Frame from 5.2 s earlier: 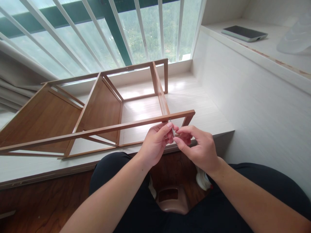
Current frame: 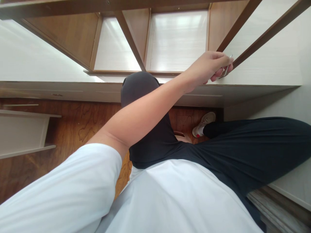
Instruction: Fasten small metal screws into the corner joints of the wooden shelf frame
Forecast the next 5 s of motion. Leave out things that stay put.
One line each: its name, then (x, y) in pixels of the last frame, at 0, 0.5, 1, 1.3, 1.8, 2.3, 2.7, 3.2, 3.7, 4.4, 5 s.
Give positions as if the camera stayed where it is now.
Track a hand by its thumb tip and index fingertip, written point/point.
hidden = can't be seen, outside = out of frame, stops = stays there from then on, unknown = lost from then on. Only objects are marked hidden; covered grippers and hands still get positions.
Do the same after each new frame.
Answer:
small metal hex key: (226, 70) (240, 67) (272, 33) (274, 26) (266, 15) (263, 15) (260, 14) (259, 15) (257, 21) (261, 17) (264, 10)
small metal screw: hidden hidden hidden (249, 54) outside outside outside outside outside outside outside
left hand: (234, 62)/(229, 69) (251, 48)/(250, 61) (294, 4)/(271, 38) outside/(274, 27) outside/(269, 13) outside/(269, 11) outside/(265, 12) outside/(261, 20) outside/(264, 16) outside/(265, 16) outside/(256, 21)

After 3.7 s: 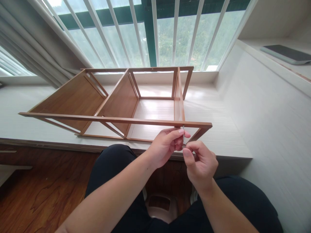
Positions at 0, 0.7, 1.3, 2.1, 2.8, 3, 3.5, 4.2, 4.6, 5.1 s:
right hand: (183, 149)/(185, 155) (189, 143)/(183, 151) (186, 142)/(181, 153) (182, 147)/(185, 156) (182, 144)/(183, 151) (183, 143)/(184, 150) (185, 143)/(183, 150) (189, 142)/(181, 149) (189, 143)/(183, 152) (182, 146)/(183, 153)

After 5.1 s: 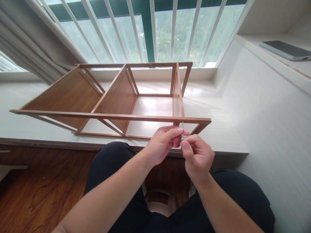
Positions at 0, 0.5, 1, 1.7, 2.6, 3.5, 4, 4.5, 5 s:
right hand: (181, 142)/(182, 149) (182, 139)/(182, 146) (186, 139)/(183, 149) (189, 134)/(180, 146) (184, 135)/(181, 143) (180, 134)/(181, 144) (183, 133)/(176, 141) (183, 134)/(179, 141) (182, 134)/(182, 145)

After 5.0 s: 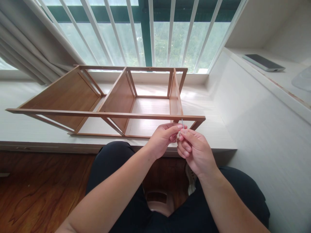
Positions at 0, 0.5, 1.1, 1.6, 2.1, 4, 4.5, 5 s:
small metal hex key: (183, 126) (183, 125) (183, 125) (183, 125) (178, 130) hidden hidden hidden
left hand: (184, 125)/(186, 129) (185, 125)/(185, 130) (183, 125)/(184, 130) (180, 125)/(183, 129) (175, 128)/(179, 130) unknown
right hand: (182, 129)/(182, 140) (184, 130)/(183, 139) (182, 129)/(182, 141) (185, 129)/(185, 141) (178, 134)/(179, 146) outside outside unknown

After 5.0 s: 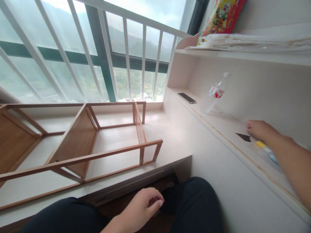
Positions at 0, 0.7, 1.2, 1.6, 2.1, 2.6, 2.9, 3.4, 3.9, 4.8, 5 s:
wooden shelf frame: (75, 146) (75, 146) (75, 146) (75, 146) (77, 142) (79, 145) (80, 147) (84, 149) stops
small metal screw: hidden hidden hidden hidden hidden (151, 208) (152, 195) (147, 184) (146, 185) (146, 182) (146, 182)
left hand: (162, 202)/(164, 207) (162, 197)/(163, 202) (160, 197)/(162, 202) (139, 168)/(135, 172) (145, 154)/(142, 157) (146, 163)/(145, 167) (148, 165)/(146, 170) (145, 175)/(137, 184) (146, 182)/(144, 187) (146, 182)/(145, 186) (144, 184)/(143, 187)

